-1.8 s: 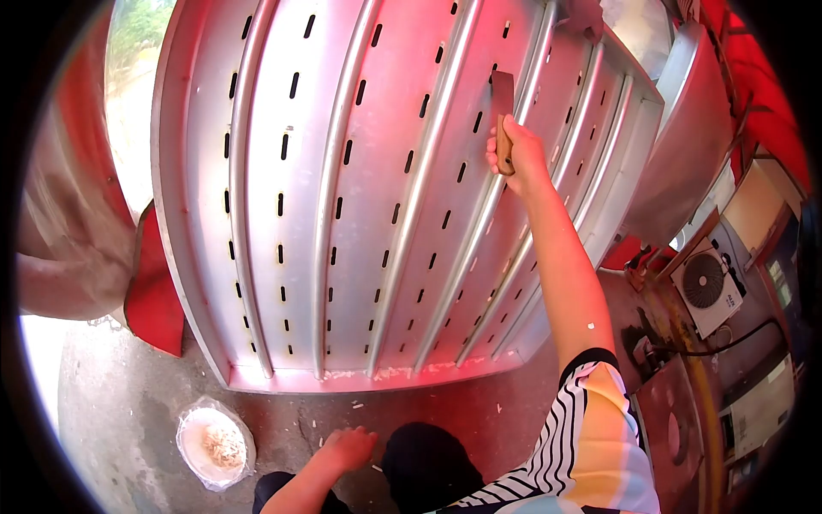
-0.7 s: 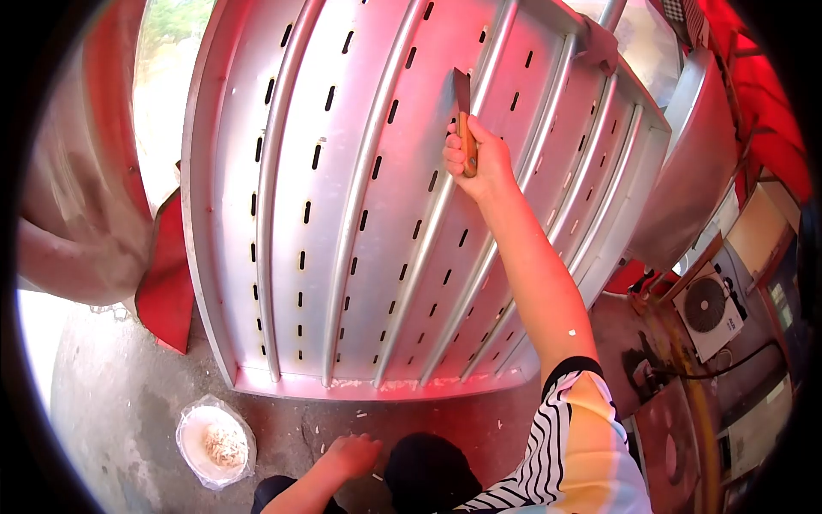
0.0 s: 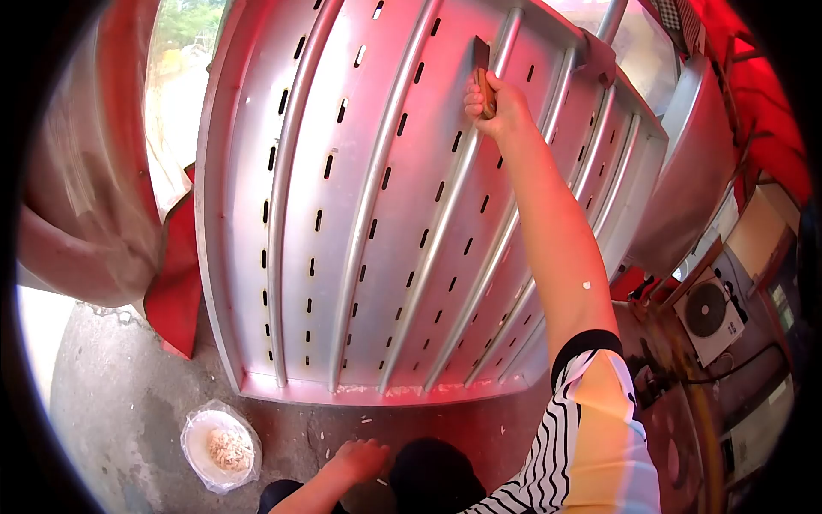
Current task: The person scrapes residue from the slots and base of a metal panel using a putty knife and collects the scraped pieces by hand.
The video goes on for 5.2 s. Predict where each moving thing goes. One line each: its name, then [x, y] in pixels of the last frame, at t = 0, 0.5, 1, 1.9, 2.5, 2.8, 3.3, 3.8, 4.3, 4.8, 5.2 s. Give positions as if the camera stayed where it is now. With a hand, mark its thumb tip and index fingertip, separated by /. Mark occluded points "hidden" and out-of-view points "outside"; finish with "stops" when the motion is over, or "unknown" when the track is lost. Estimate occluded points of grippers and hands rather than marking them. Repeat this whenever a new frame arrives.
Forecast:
putty knife with wooden handle: [483, 73] [477, 69] [444, 172] [420, 391] [454, 367] [462, 357] [478, 342] [481, 329] [494, 300] [499, 294] [515, 261]
right hand: [489, 74]/[475, 79] [484, 67]/[469, 77] [452, 171]/[434, 187] [427, 395]/[420, 401] [461, 368]/[451, 374] [468, 358]/[457, 365] [484, 343]/[473, 351] [486, 326]/[474, 333] [497, 308]/[485, 312] [503, 294]/[491, 302] [518, 266]/[506, 273]

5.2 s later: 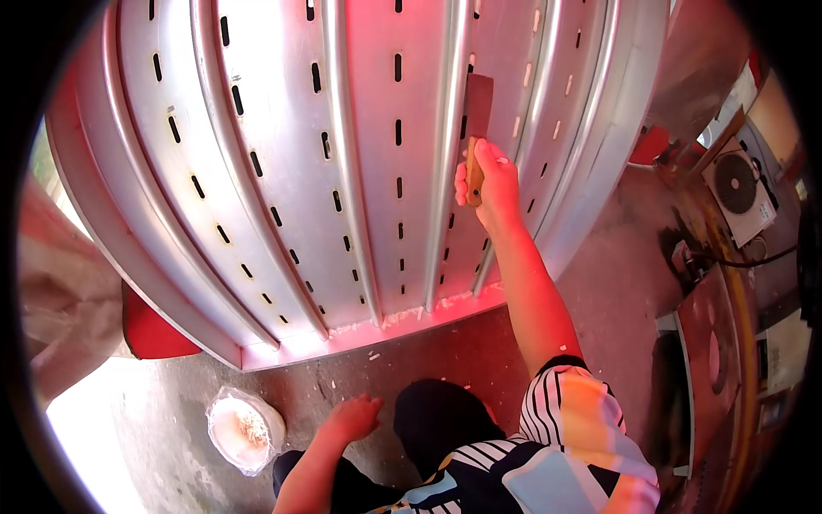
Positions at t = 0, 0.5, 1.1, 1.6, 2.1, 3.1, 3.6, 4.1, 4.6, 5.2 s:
putty knife with wooden handle: [475, 137] [477, 121] [494, 116] [496, 37] [499, 73] [511, 39] outside [494, 2] [546, 77] [537, 68]
right hand: [482, 143]/[467, 158] [487, 118]/[472, 136] [498, 119]/[484, 135] [503, 36]/[490, 57] [503, 79]/[492, 98] [519, 41]/[506, 58] outside/[495, 6] outside/[484, 19] [559, 78]/[541, 100] [545, 66]/[534, 90]

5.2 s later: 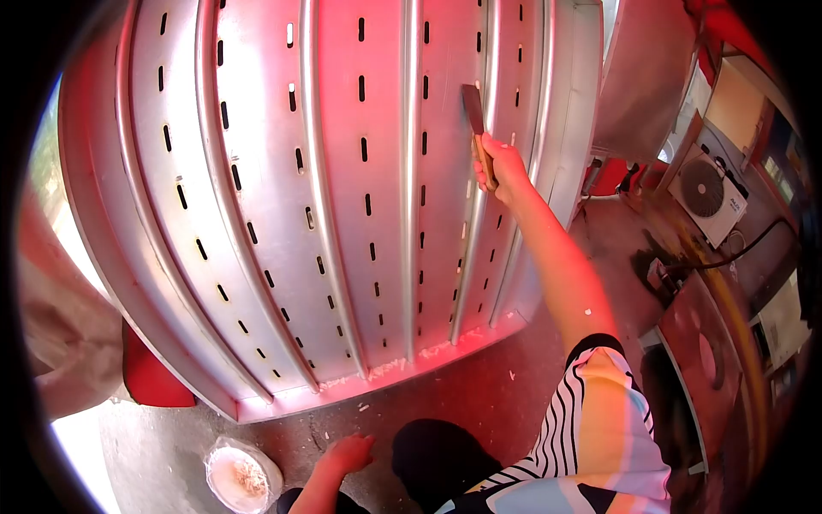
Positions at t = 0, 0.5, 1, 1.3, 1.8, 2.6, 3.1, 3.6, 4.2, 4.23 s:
putty knife with wooden handle: [479, 135] [482, 71] [493, 25] [476, 39] [475, 255] [470, 235] [471, 227] [481, 201] [460, 127] [464, 145]
right hand: [485, 132]/[478, 154] [494, 69]/[481, 91] [500, 25]/[486, 32] [482, 38]/[470, 56] [481, 253]/[473, 269] [475, 232]/[467, 248] [476, 228]/[468, 241] [489, 199]/[482, 218] [469, 125]/[455, 146] [472, 147]/[459, 166]

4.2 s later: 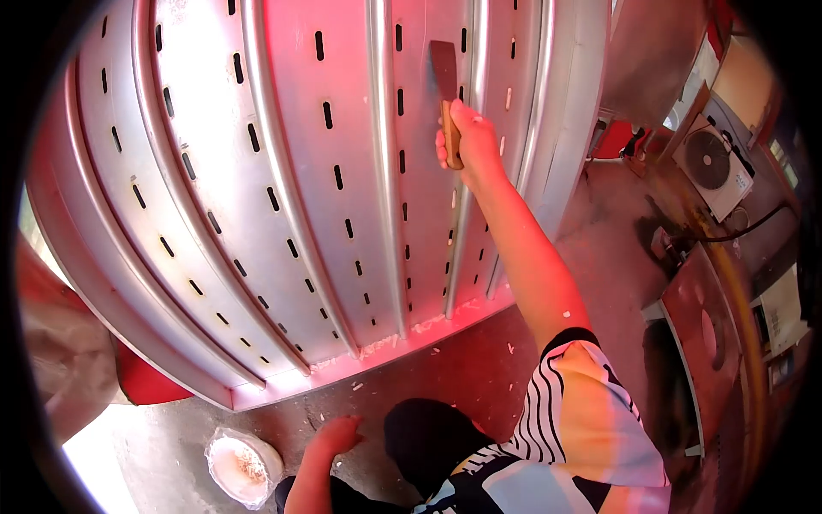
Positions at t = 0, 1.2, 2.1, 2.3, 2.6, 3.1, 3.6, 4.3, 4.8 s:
putty knife with wooden handle: [448, 103] [455, 251] [444, 242] [450, 297] [431, 283] [437, 301] [454, 330] [465, 327] [506, 236]
right hand: [457, 105]/[442, 127] [466, 241]/[456, 261] [452, 255]/[444, 268] [453, 289]/[446, 301] [433, 287]/[432, 294] [434, 307]/[436, 310] [457, 328]/[454, 344] [470, 327]/[469, 344] [506, 242]/[498, 248]

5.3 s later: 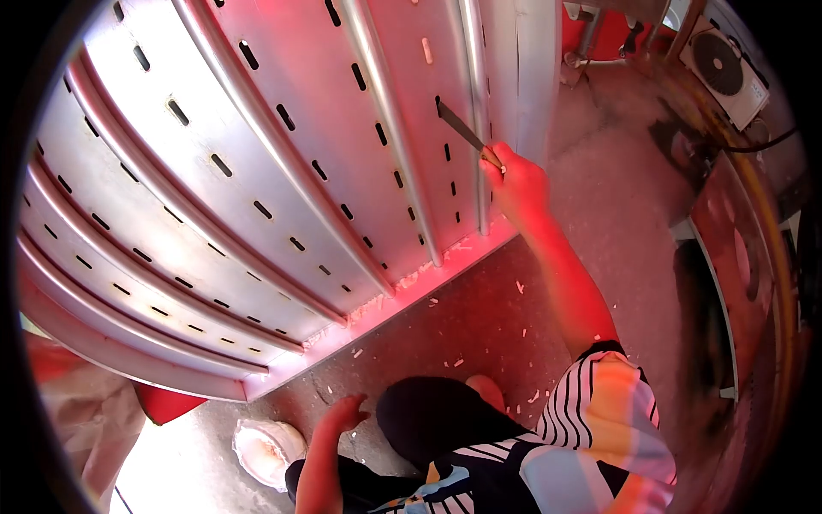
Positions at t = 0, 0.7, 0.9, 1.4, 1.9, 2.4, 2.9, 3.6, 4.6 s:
putty knife with wooden handle: [480, 146] [466, 118] [457, 96] [456, 105] [445, 57] [432, 33] outside outside outside
left hand: [368, 415]/[365, 396] [369, 416]/[365, 396] [373, 414]/[369, 395] [370, 416]/[366, 396] [368, 413]/[365, 393] [369, 409]/[366, 389] [366, 410]/[363, 391] [365, 404]/[361, 389] [352, 408]/[351, 396]
right hand: [486, 163]/[495, 160] [471, 123]/[466, 138] [462, 97]/[455, 114] [456, 109]/[452, 124] [449, 57]/[443, 78] [436, 33]/[429, 54] outside outside outside

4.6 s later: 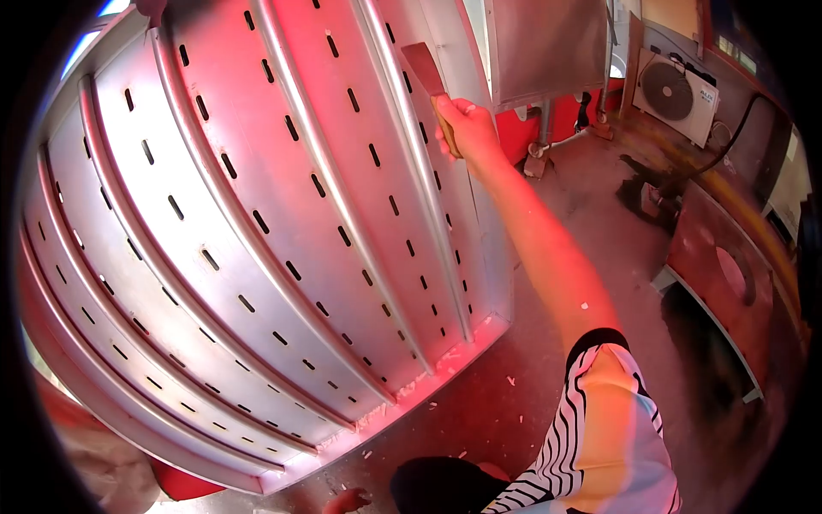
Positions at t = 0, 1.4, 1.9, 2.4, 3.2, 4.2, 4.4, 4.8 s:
putty knife with wooden handle: [438, 98] [481, 255] [492, 265] [452, 397] [466, 349] [479, 390] [484, 382] [499, 314]
left hand: [366, 500]/[364, 491] [374, 502]/[369, 493] [379, 498]/[375, 488] [423, 393]/[425, 393] [413, 385]/[413, 383] [462, 393]/[466, 395] [472, 385]/[474, 388] [463, 377]/[476, 381]
right hand: [439, 97]/[438, 117] [484, 265]/[490, 265] [495, 281]/[499, 285] [463, 402]/[459, 394] [483, 352]/[482, 342] [493, 377]/[492, 372] [494, 366]/[491, 366] [501, 318]/[498, 308]

